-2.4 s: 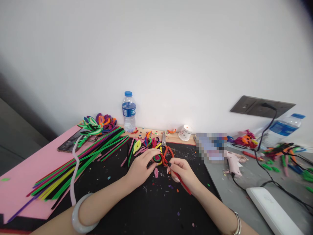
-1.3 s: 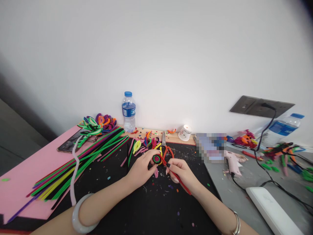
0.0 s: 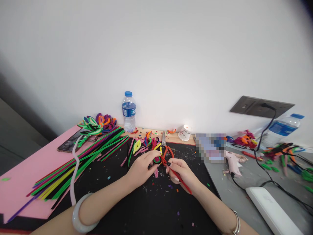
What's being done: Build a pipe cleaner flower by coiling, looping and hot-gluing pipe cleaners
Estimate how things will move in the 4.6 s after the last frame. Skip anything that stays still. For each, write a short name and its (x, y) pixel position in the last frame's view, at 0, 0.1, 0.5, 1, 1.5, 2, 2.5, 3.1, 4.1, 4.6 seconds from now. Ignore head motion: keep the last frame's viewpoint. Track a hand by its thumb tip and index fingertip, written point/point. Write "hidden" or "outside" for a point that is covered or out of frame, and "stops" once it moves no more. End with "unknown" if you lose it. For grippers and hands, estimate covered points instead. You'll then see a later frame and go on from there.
left hand: (156, 164)/(162, 155) (156, 164)/(161, 155) (157, 162)/(159, 154) (158, 162)/(159, 154) (158, 164)/(159, 155) (158, 161)/(158, 154) (156, 158)/(158, 153) (157, 159)/(157, 155) (158, 160)/(157, 158) (158, 159)/(156, 159)
right hand: (168, 163)/(169, 171) (169, 163)/(169, 172) (169, 161)/(169, 170) (167, 163)/(168, 171) (167, 163)/(168, 172) (168, 161)/(170, 170) (170, 161)/(170, 168) (170, 161)/(171, 168) (173, 158)/(175, 166) (172, 160)/(175, 167)

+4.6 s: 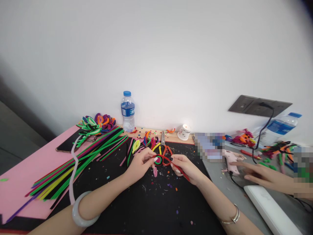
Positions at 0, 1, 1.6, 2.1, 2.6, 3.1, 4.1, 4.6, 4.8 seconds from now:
right hand: (171, 159)/(174, 166) (169, 161)/(169, 167) (165, 169)/(168, 172) (162, 171)/(162, 175) (161, 173)/(159, 175) (161, 173)/(159, 175) (161, 172)/(158, 172) (160, 172)/(163, 171) (160, 172)/(165, 171)

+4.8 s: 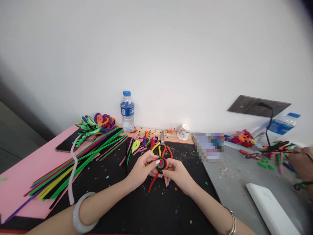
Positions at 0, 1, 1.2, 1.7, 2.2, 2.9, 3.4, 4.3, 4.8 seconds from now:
right hand: (159, 172)/(164, 170) (167, 161)/(168, 162) (166, 163)/(168, 164) (166, 163)/(168, 162) (167, 164)/(166, 161) stops

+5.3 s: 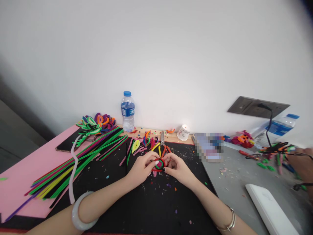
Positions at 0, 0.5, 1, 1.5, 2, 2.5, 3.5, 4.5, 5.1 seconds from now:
multicolored pipe cleaner coil with red tail: (159, 164) (159, 165) (159, 164) (159, 164) (158, 162) (155, 156) (155, 157) (156, 157) (159, 162)
left hand: (158, 161)/(159, 161) (158, 162)/(159, 159) (159, 161)/(159, 159) (159, 161)/(158, 159) (158, 159)/(157, 156) (154, 153)/(152, 151) (156, 154)/(154, 153) (156, 154)/(153, 153) (158, 159)/(157, 157)
right hand: (163, 169)/(163, 162) (164, 173)/(161, 161) (163, 172)/(160, 161) (163, 173)/(160, 160) (162, 173)/(159, 163) (163, 172)/(162, 171) (170, 157)/(170, 170) (164, 169)/(167, 168) (163, 169)/(165, 157)

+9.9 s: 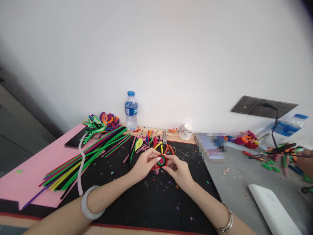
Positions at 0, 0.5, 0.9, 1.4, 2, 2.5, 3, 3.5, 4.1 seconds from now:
multicolored pipe cleaner coil with red tail: (161, 161) (160, 159) (160, 159) (160, 158) (159, 156) stops
left hand: (162, 158)/(160, 158) (160, 157)/(158, 156) (160, 156)/(158, 155) (160, 155)/(158, 154) (159, 154)/(157, 152) (158, 152)/(155, 151) (159, 153)/(156, 148) (159, 152)/(158, 147) (160, 154)/(158, 151)
right hand: (164, 166)/(163, 158) (164, 165)/(162, 158) (164, 166)/(162, 157) (164, 166)/(163, 156) (165, 165)/(164, 156) (166, 163)/(168, 160) (170, 161)/(174, 166) (174, 154)/(173, 165) (167, 161)/(168, 156)

